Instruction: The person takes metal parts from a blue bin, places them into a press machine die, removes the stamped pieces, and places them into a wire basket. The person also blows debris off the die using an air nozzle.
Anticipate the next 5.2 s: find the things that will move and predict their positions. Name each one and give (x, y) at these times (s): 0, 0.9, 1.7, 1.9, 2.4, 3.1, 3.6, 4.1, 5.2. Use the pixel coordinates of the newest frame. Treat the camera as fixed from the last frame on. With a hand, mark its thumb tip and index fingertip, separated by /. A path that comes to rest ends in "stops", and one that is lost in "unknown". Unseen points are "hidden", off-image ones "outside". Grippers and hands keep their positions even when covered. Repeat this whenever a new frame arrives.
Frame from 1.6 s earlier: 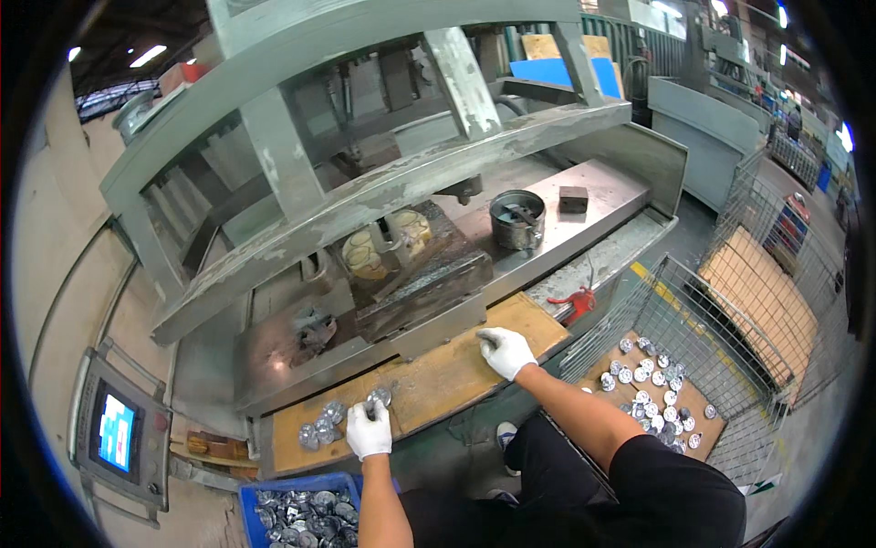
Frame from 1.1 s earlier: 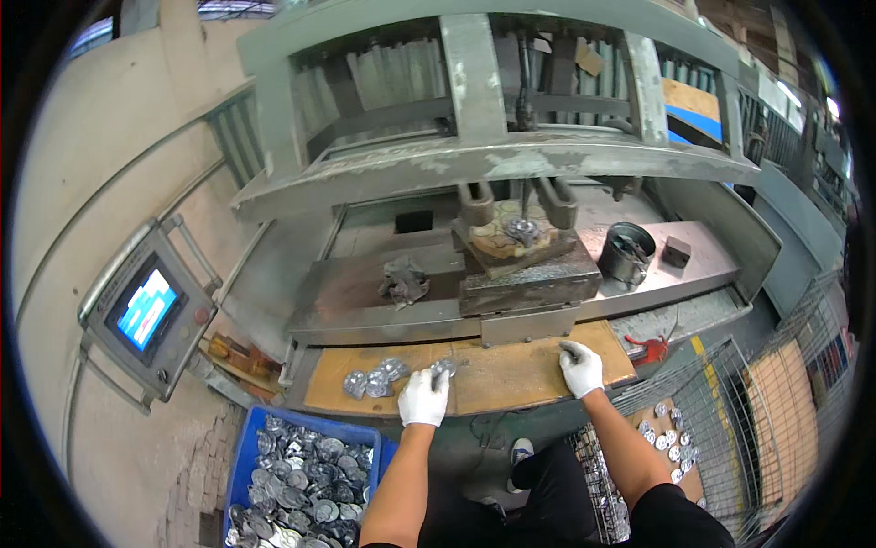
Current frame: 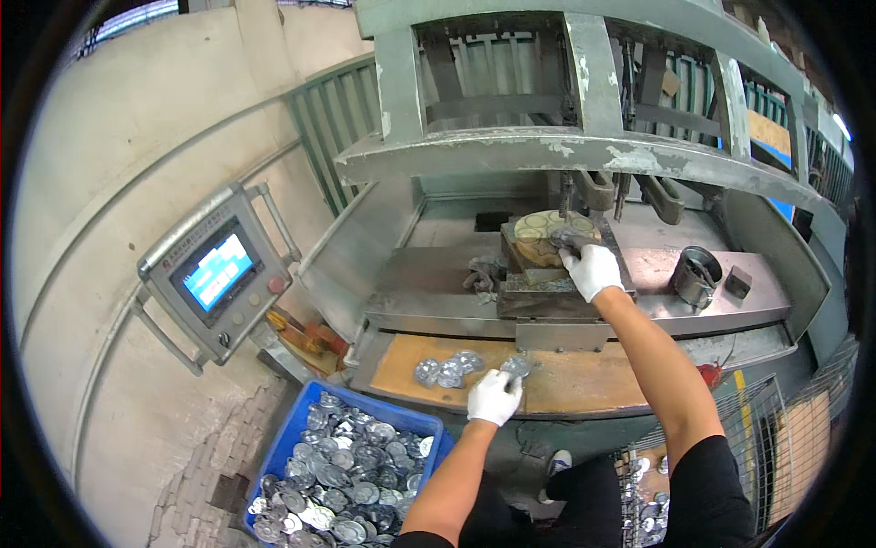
round silver metal disc: (516, 367) (658, 259) (629, 235) stops
round silver metal disc: (427, 371) (427, 371) (427, 371) (427, 371) (427, 371) (421, 364) (520, 373) (514, 366) (513, 369)
left hand: (521, 379)/(511, 380) (570, 276)/(563, 272) (564, 251)/(555, 245) (561, 254)/(548, 250) (431, 352)/(422, 337) (425, 365)/(409, 372) (512, 375)/(504, 373) (511, 371)/(499, 375) (513, 375)/(500, 381)
right hand: (569, 251)/(577, 251) (663, 515)/(670, 513) (674, 408)/(678, 393) (645, 380)/(645, 368) (629, 365)/(629, 354) (628, 367)/(628, 359) (632, 365)/(631, 358) stops

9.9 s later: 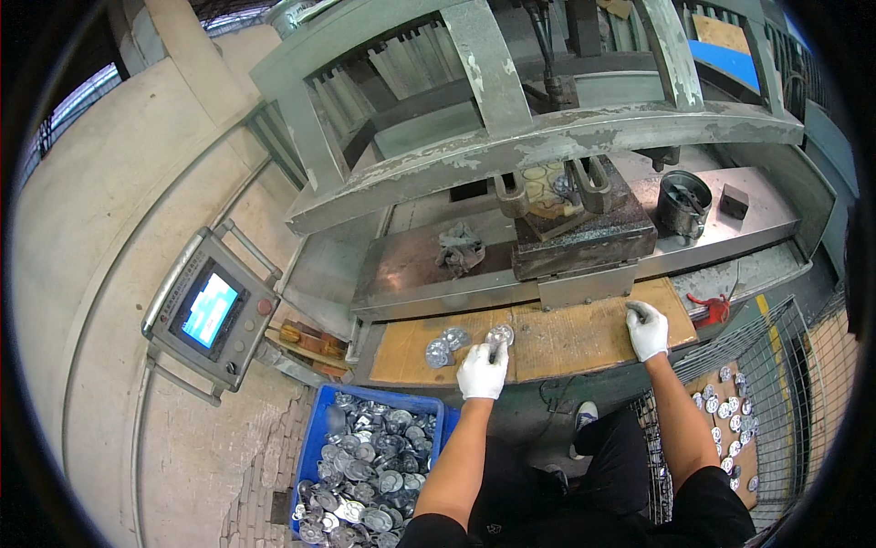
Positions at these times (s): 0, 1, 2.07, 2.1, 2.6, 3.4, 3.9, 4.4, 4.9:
round silver metal disc: (565, 186) (565, 186) (565, 186) (565, 186) (547, 189) hidden hidden hidden hidden
red air blow gun: (714, 310) (714, 310) (714, 310) (714, 310) (714, 310) (714, 310) (716, 309) (742, 337) (587, 335)
right hand: (632, 312)/(629, 306) (632, 312)/(630, 306) (572, 228)/(571, 218) (563, 221)/(564, 212) (539, 205)/(547, 201) (685, 474)/(694, 471) (699, 311)/(698, 314) (703, 323)/(712, 301) (574, 323)/(582, 301)

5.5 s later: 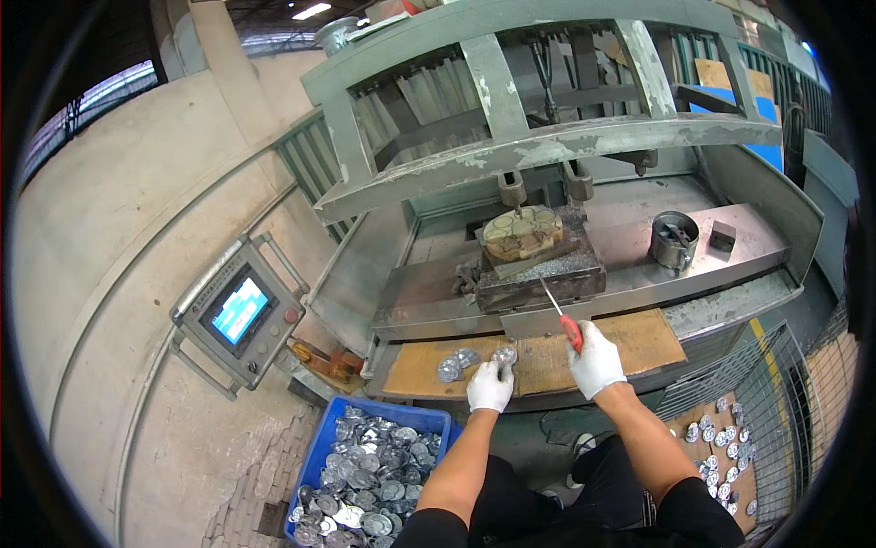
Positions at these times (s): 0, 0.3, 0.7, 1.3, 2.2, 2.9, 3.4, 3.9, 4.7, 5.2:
round silver metal disc: (505, 356) (506, 355) (505, 358) (508, 353) (512, 353) (511, 351) (512, 352) (506, 355) (533, 227) (534, 230)
red air blow gun: (571, 330) (567, 326) (606, 318) (678, 322) (677, 432) (654, 454) (730, 320) (710, 335) stops
left hand: (508, 366)/(497, 369) (508, 364)/(498, 367) (508, 368)/(498, 372) (502, 365)/(493, 369) (501, 366)/(492, 369) (502, 365)/(494, 367) (500, 369)/(493, 371) (507, 371)/(498, 375) (532, 248)/(525, 246) (532, 241)/(524, 242)
right hand: (571, 344)/(578, 328) (568, 344)/(574, 326) (597, 334)/(602, 317) (701, 312)/(665, 329) (668, 465)/(683, 446) (656, 475)/(668, 462) (722, 317)/(723, 311) (701, 340)/(710, 333) (615, 337)/(619, 331) (616, 340)/(619, 337)

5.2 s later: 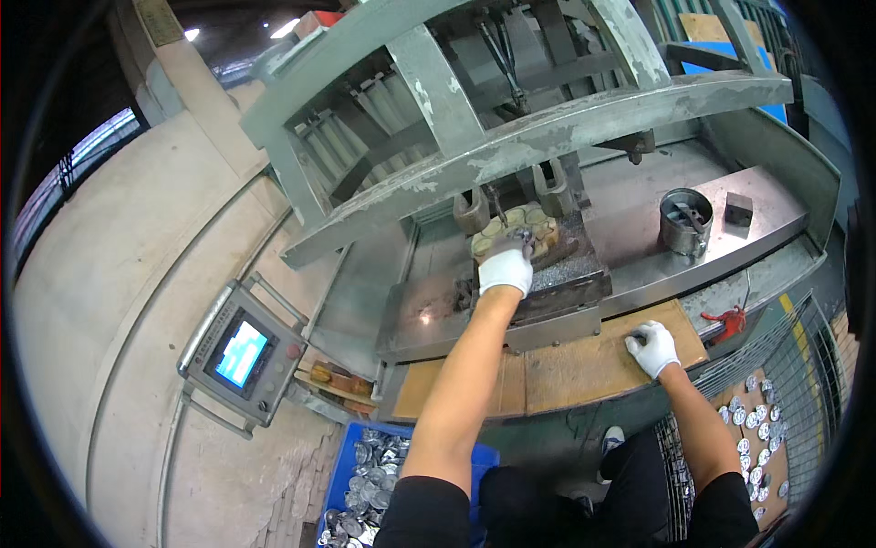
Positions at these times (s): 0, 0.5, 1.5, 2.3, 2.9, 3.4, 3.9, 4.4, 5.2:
round silver metal disc: hidden hidden (455, 388) (512, 373) (511, 369) (507, 368) (503, 368) (513, 368) hidden
left hand: (525, 246)/(517, 247) (496, 276)/(483, 265) (467, 392)/(449, 397) (513, 381)/(504, 382) (507, 380)/(498, 382) (513, 395)/(502, 391) (501, 381)/(493, 381) (512, 386)/(506, 391) (510, 400)/(502, 403)
right hand: (630, 341)/(634, 337) (632, 341)/(636, 338) (635, 337)/(639, 336) (637, 338)/(641, 337) (591, 394)/(581, 387) (572, 420)/(565, 408) (561, 423)/(555, 409) (571, 447)/(569, 433) (506, 485)/(517, 467)

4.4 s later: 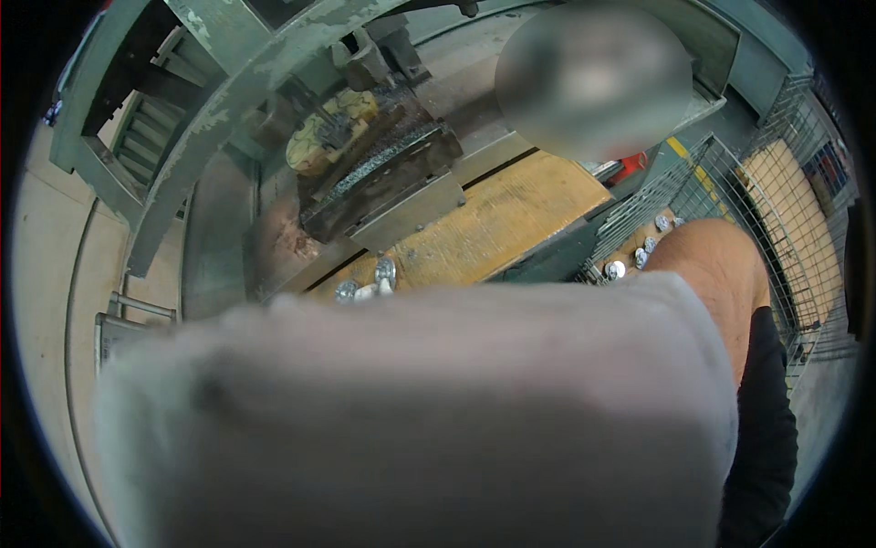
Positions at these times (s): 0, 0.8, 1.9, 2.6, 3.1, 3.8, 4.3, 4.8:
left hand: (395, 290)/(391, 297) (401, 305)/(395, 310) (388, 284)/(383, 292) stops
right hand: (439, 398)/(427, 376) (370, 475)/(375, 444) (537, 195)/(528, 198) (528, 200)/(518, 202) stops

